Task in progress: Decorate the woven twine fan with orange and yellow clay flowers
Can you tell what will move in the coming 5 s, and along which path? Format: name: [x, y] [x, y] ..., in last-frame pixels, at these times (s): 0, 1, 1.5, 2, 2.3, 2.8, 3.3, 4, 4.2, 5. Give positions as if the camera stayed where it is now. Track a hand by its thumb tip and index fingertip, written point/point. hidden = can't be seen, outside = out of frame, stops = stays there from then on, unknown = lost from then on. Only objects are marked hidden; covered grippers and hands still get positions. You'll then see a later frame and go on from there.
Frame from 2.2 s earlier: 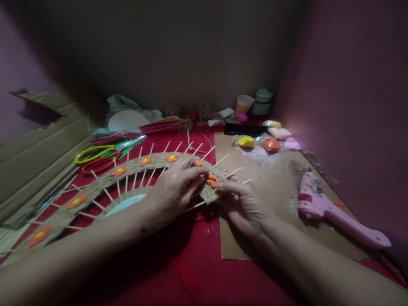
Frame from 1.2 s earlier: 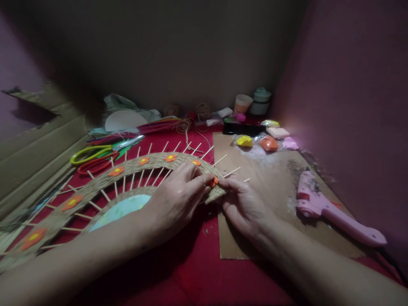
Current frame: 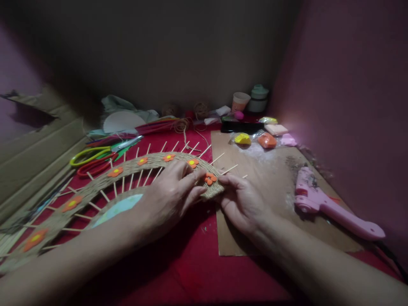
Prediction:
left hand: [201, 186]/[207, 174] [210, 203]/[213, 183] [213, 202]/[215, 181] [209, 197]/[210, 179] [212, 200]/[211, 181] [206, 197]/[208, 177] [210, 201]/[209, 180] [207, 207]/[212, 179] [209, 212]/[214, 183] [202, 207]/[206, 183]
right hand: [218, 180]/[217, 171] [216, 182]/[222, 179] [218, 182]/[223, 180] [217, 183]/[224, 180] [216, 184]/[226, 183] [216, 183]/[224, 182] [215, 182]/[224, 182] [216, 186]/[225, 183] [217, 187]/[225, 183] [216, 186]/[221, 181]

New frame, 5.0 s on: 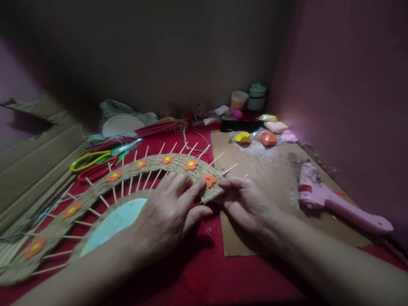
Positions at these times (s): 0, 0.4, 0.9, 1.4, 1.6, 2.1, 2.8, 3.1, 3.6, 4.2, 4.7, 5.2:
yellow clay packet: [242, 138] [242, 138] [242, 138] [242, 138] [242, 138] [242, 138] [242, 138] [242, 138] [242, 138] [222, 129] [184, 169] [186, 179]
orange clay flower: [210, 180] [209, 181] [210, 181] [210, 181] [209, 180] [209, 180] [209, 180] [209, 178] [214, 172] stops
left hand: [206, 207]/[208, 182] [204, 204]/[206, 182] [208, 196]/[211, 182] [200, 197]/[206, 183] [204, 202]/[207, 185] [208, 208]/[214, 186] [204, 202]/[209, 185] [195, 192]/[204, 173] [207, 214]/[214, 216] [195, 226]/[202, 235] [174, 168]/[176, 181] [182, 187]/[188, 181]
right hand: [219, 185]/[223, 180] [219, 186]/[220, 178] [219, 188]/[222, 181] [219, 186]/[220, 178] [218, 186]/[220, 178] [219, 187]/[222, 180] [221, 187]/[217, 175] [227, 176]/[227, 168] [249, 140]/[251, 121] [223, 139]/[220, 130] [199, 171]/[180, 149] [195, 182]/[184, 164]

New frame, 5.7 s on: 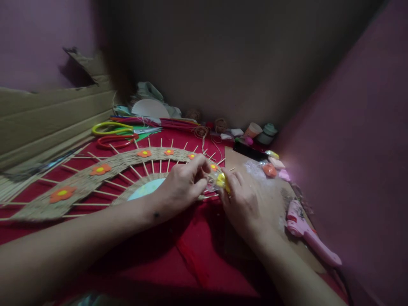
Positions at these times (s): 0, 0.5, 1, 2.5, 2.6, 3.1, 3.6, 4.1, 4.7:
yellow clay packet: [219, 180] [217, 187] [216, 191] [259, 163] [260, 161] [260, 166] [261, 172] stops
small yellow clay ball: hidden hidden hidden [214, 179] [213, 176] [212, 170] [213, 175] stops
left hand: [205, 179]/[209, 177] [214, 188]/[210, 196] [213, 191]/[213, 197] [218, 182]/[211, 182] [218, 179]/[210, 180] [217, 173]/[216, 173] [214, 179]/[224, 177] [212, 180]/[227, 177] [216, 175]/[215, 174]
right hand: [223, 183]/[221, 170] [220, 187]/[217, 173] [220, 191]/[214, 180] [260, 165]/[257, 158] [261, 163]/[260, 158] [243, 168]/[237, 162] [241, 174]/[234, 168] [243, 175]/[237, 169] [258, 166]/[252, 162]

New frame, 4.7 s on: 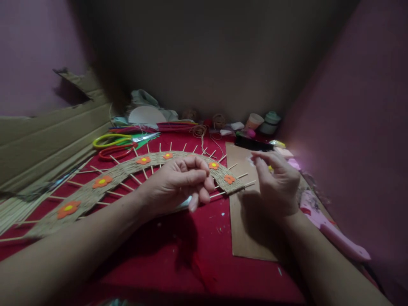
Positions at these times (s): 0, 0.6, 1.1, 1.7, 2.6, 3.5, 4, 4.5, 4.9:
woven twine fan: [140, 181] [140, 181] [140, 179] [144, 177] [154, 174] [158, 176] stops
orange clay flower: [229, 179] [229, 179] [227, 173] [229, 169] [234, 173] [236, 174] [237, 174] stops
small yellow clay ball: [208, 174] hidden hidden hidden [217, 178] hidden hidden hidden [235, 178]
left hand: [210, 175]/[210, 173] [215, 186]/[213, 189] [215, 195]/[214, 199] [212, 177]/[213, 181] [225, 183]/[221, 181] [241, 171]/[238, 170] [232, 169]/[232, 169] [234, 173]/[232, 175] [229, 172]/[232, 169]
right hand: [259, 159]/[252, 156] [264, 183]/[262, 184] [247, 176]/[246, 173] [232, 170]/[230, 167] [234, 171]/[230, 169] [235, 172]/[232, 169] stops

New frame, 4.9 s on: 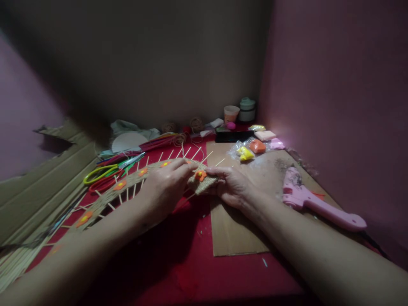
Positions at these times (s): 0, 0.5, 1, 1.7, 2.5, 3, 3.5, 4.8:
woven twine fan: [132, 194] [131, 194] [127, 195] [125, 196] [124, 197] [114, 198] [118, 198] [120, 197]
left hand: [192, 175]/[199, 171] [190, 190]/[205, 180] [187, 189]/[202, 178] [187, 190]/[202, 179] [181, 194]/[191, 187] [184, 196]/[198, 181] [184, 197]/[199, 185] [192, 192]/[204, 181]
right hand: [205, 172]/[200, 170] [206, 173]/[205, 172] [205, 172]/[202, 172] [205, 172]/[202, 173] [199, 181]/[206, 173] [202, 175]/[204, 174] [202, 177]/[203, 174] [209, 173]/[204, 168]

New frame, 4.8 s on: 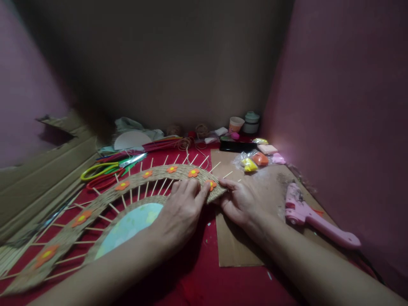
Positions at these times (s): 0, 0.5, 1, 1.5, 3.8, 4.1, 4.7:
woven twine fan: [131, 199] [132, 200] [159, 193] [175, 176] [153, 191] stops
orange clay flower: [212, 185] [211, 184] [225, 175] [233, 168] [224, 183] stops
small yellow clay ball: [213, 184] [211, 183] [225, 174] [233, 168] [224, 182] stops
left hand: [201, 200]/[212, 189] [214, 237]/[229, 224] [215, 242]/[224, 235] [204, 226]/[213, 210] unknown
right hand: [217, 182]/[213, 176] [219, 179]/[211, 171] [232, 170]/[225, 162] [241, 166]/[231, 157] [164, 266]/[158, 272] outside [202, 244]/[196, 236]

